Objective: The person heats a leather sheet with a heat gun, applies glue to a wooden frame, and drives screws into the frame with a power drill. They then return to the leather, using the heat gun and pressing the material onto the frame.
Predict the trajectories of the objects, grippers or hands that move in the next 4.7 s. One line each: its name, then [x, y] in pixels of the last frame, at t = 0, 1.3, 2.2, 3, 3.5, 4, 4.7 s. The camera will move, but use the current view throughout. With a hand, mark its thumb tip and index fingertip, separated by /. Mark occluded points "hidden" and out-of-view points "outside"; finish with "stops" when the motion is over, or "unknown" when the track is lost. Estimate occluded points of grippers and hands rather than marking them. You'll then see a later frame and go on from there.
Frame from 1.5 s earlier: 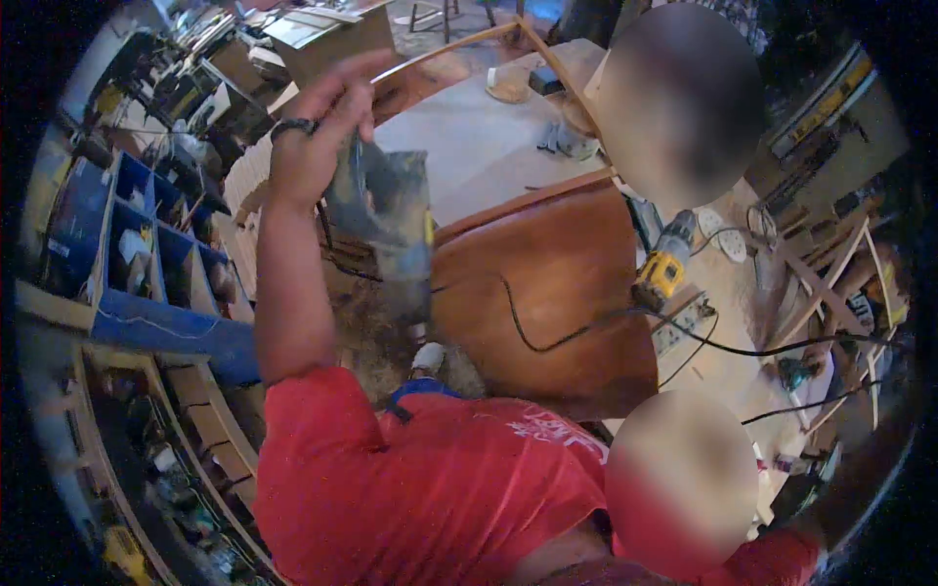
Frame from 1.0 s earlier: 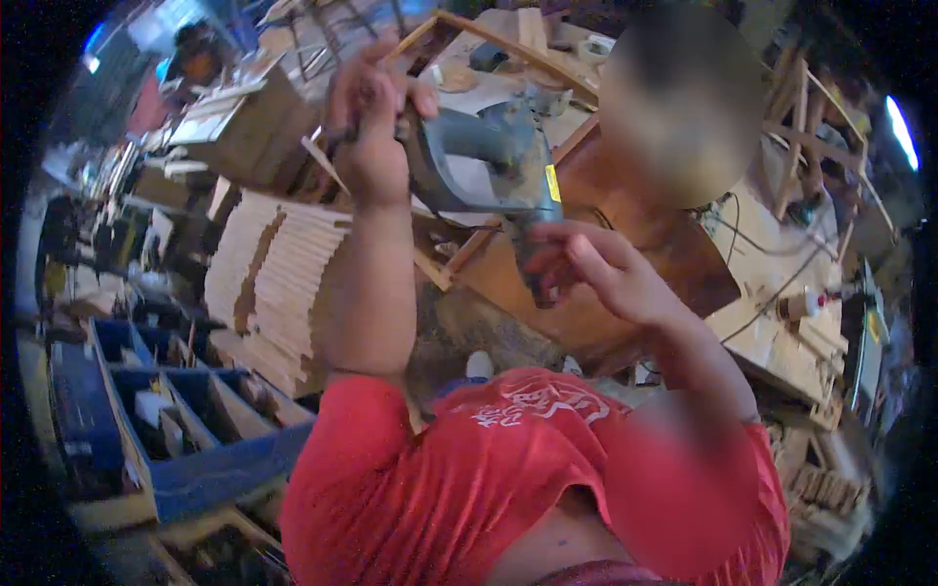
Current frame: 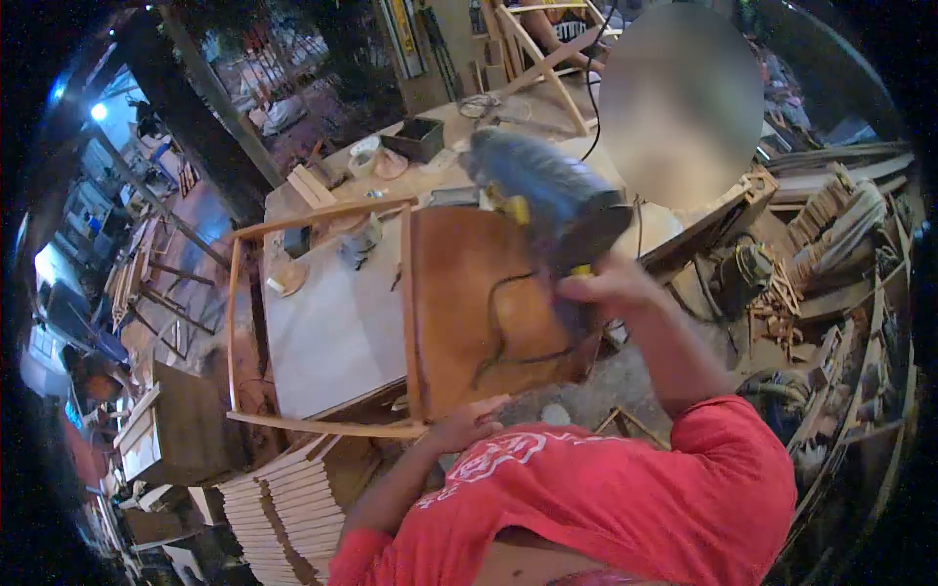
dark grey corded heat gun: [554, 202] [457, 344] [428, 344] [429, 338] [428, 337] [427, 338] [418, 336]
left hand: [498, 425]/[501, 391] [423, 360]/[431, 353] [397, 299]/[446, 319] [399, 299]/[445, 313] [396, 299]/[446, 317] [398, 300]/[446, 318] [384, 303]/[436, 315]
right hand: [562, 288]/[552, 262] [469, 393]/[464, 360] [437, 399]/[443, 364] [452, 388]/[454, 361] [452, 386]/[454, 360] [451, 387]/[453, 361] [442, 387]/[444, 352]

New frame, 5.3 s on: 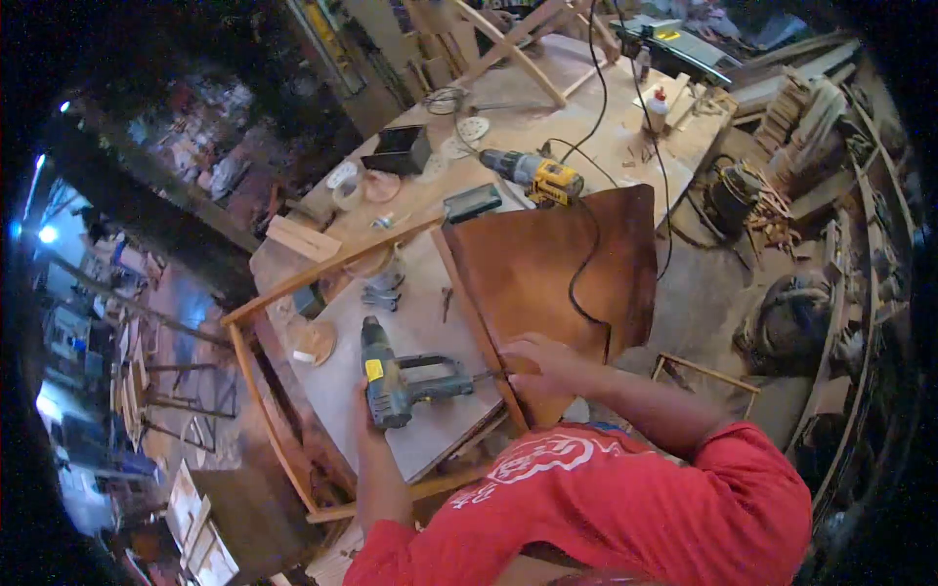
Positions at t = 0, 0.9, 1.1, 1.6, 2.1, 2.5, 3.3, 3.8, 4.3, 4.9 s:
dark grey corded heat gun: [390, 381] [416, 352] stops
yellow cordless drill: [538, 174] [538, 174] [538, 174] [530, 186] [746, 80] [747, 126] [727, 144] [736, 128] [713, 120] [703, 122]
long twist drill bit: hidden hidden hidden hidden [705, 15] [696, 58] [685, 98] [684, 77] [680, 52] [579, 142]
left hand: [365, 378]/[387, 367] [530, 280]/[499, 267] [533, 236]/[503, 228] [493, 155]/[511, 160] [727, 61]/[696, 58] [744, 77]/[730, 69] [711, 93]/[706, 96] [725, 76]/[717, 78] [682, 52]/[691, 64] [587, 152]/[578, 158]
right hand: [517, 383]/[506, 355] [672, 244]/[664, 234] [650, 231]/[640, 220] [687, 214]/[686, 216] [725, 155]/[709, 129] [721, 131]/[707, 134] [725, 137]/[721, 145] [737, 134]/[721, 121] [725, 120]/[710, 101] [722, 129]/[704, 113]

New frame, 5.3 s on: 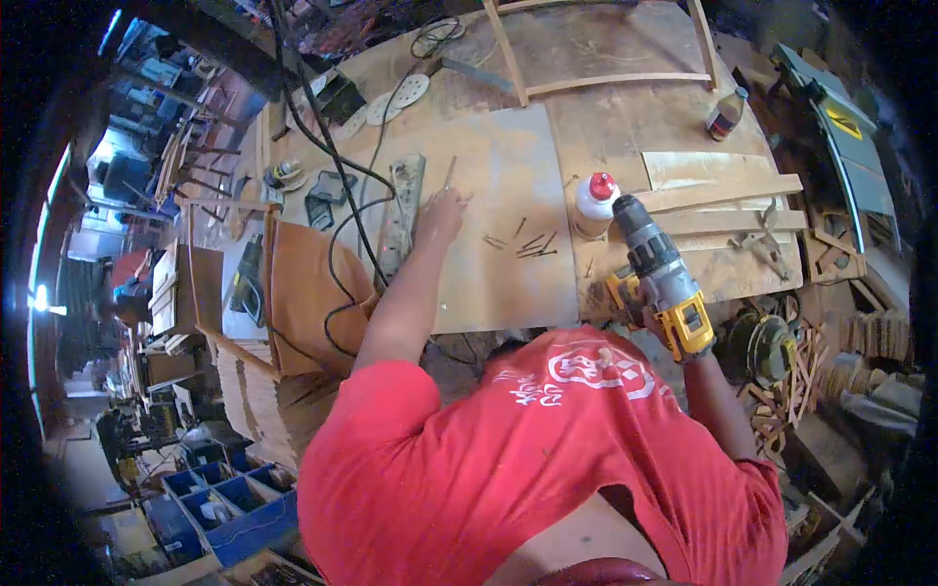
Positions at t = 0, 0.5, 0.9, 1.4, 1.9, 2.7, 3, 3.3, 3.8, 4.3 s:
yellow cordless drill: [664, 278] [654, 304] [662, 309] [658, 318] [658, 312] [695, 303] [731, 287] [738, 282] [754, 294] [741, 310]
short screwdriver bit: [467, 199] [612, 199] [634, 210] [637, 215] [633, 213] [668, 191] [710, 170] [709, 174] [724, 189] [716, 197]
pale cross-legged wooden frame: [601, 37] [601, 37] [601, 37] [601, 37] [601, 37] [601, 37] [601, 37] [633, 4] outside outside
left hand: [464, 202]/[456, 200] [599, 184]/[610, 186] [630, 204]/[639, 210] [636, 222]/[646, 226] [637, 214]/[650, 232] [712, 214]/[697, 199] [575, 45]/[587, 51] [554, 51]/[554, 61] [587, 39]/[578, 41] [608, 24]/[590, 27]
right hand: [648, 305]/[644, 291] [623, 291]/[622, 277] [627, 288]/[627, 274] [623, 293]/[626, 279] [622, 287]/[626, 272] [652, 280]/[660, 260] [692, 275]/[701, 257] [709, 276]/[714, 265] [710, 304]/[721, 291] [709, 318]/[718, 310]

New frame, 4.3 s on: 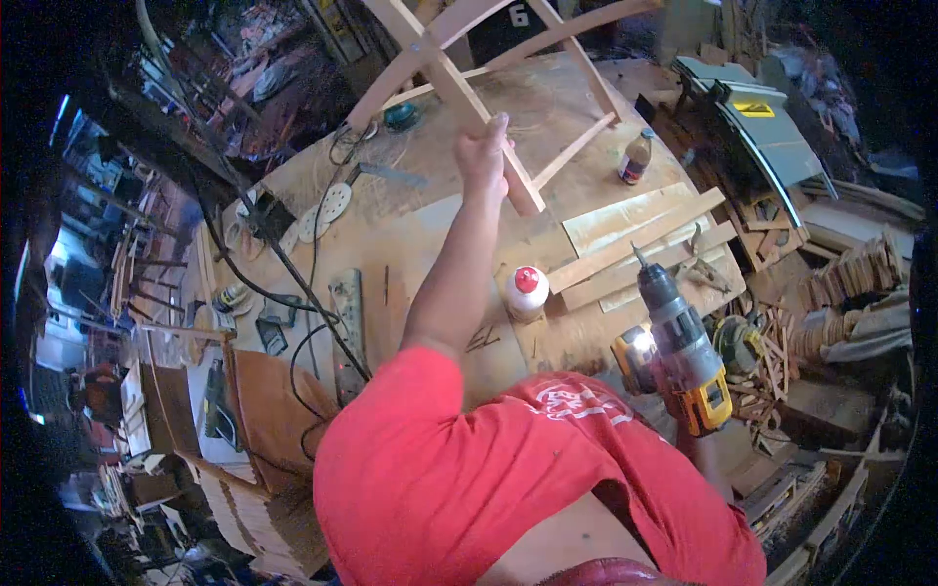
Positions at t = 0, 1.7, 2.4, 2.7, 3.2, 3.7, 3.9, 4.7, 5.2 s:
yellow cordless drill: [684, 349] [667, 338] [667, 298] [663, 310] [658, 307] [654, 317] [654, 317] [658, 243] [645, 234]
short screwdriver bit: [638, 253] [638, 246] [639, 224] [638, 232] [637, 227] [633, 235] [634, 236] [622, 116] [609, 106]
pale cross-legged wooden frame: [495, 66] [484, 60] [449, 53] [416, 67] [432, 108] [459, 103] [466, 99] [489, 86] [470, 90]
left hand: [506, 117]/[489, 122] [420, 143]/[420, 148] [452, 150]/[444, 147] [451, 154]/[443, 153] [435, 201]/[431, 205] [489, 187]/[483, 194] [461, 158]/[447, 156] [614, 119]/[605, 96] [605, 122]/[607, 101]
right hand: [655, 366]/[663, 356] [651, 362]/[648, 347] [630, 324]/[632, 326] [642, 329]/[634, 335] [627, 329]/[631, 332] [626, 336]/[633, 334] [632, 331]/[635, 325] [644, 268]/[639, 256] [616, 274]/[625, 259]

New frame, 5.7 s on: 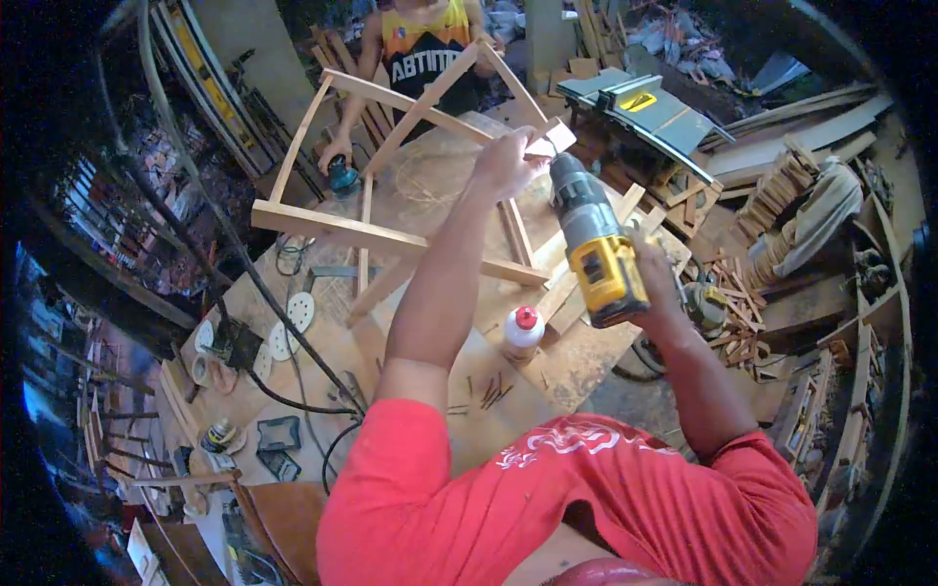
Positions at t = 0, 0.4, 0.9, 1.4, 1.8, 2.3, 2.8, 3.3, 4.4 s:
yellow cordless drill: [594, 239] [589, 250] [589, 253] [591, 252] [592, 255] [588, 255] [595, 233] [588, 252] [584, 270]
short screwdriver bit: [554, 148] [554, 157] [555, 163] [557, 166] [560, 165] [558, 166] [558, 153] [558, 159] [568, 173]
left hand: [546, 161]/[535, 148] [543, 165]/[534, 146] [539, 173]/[531, 153] [584, 255]/[602, 255] [591, 256]/[605, 254] [536, 129]/[526, 120] [542, 135]/[549, 135] stops
right hand: [601, 276]/[612, 237] [622, 264]/[624, 233] [629, 263]/[625, 228] [630, 262]/[627, 228] [634, 264]/[629, 228] [634, 264]/[632, 232] [603, 277]/[610, 238] [594, 292]/[604, 249] [587, 308]/[602, 270]

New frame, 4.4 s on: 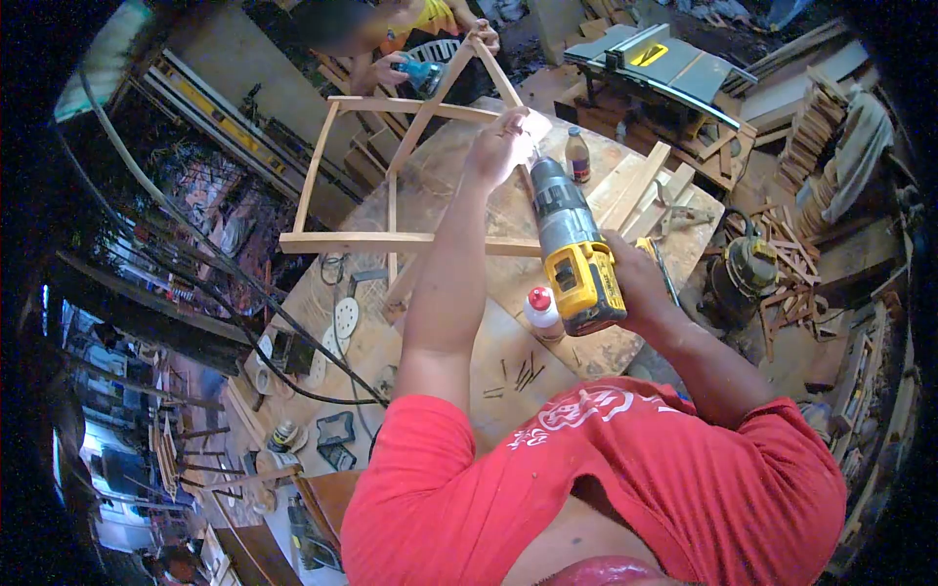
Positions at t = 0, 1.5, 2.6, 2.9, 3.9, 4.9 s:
yellow cordless drill: [573, 246] [672, 277] [694, 280] [686, 305] [644, 361] [639, 339]
short screwdriver bit: [538, 151] [613, 203] [623, 229] [606, 267] [562, 275] [556, 273]
pale cross-legged wooden frame: [425, 173] [456, 155] [475, 217] stops
left hand: [518, 117]/[531, 116] [534, 137]/[539, 154] [520, 391]/[509, 393] [479, 376]/[470, 377] [516, 252]/[539, 251] [471, 333]/[472, 339]
right hand: [581, 285]/[592, 244] [686, 280]/[670, 264] [703, 281]/[690, 289] [695, 316]/[681, 319] [634, 370]/[615, 358] [618, 347]/[610, 339]

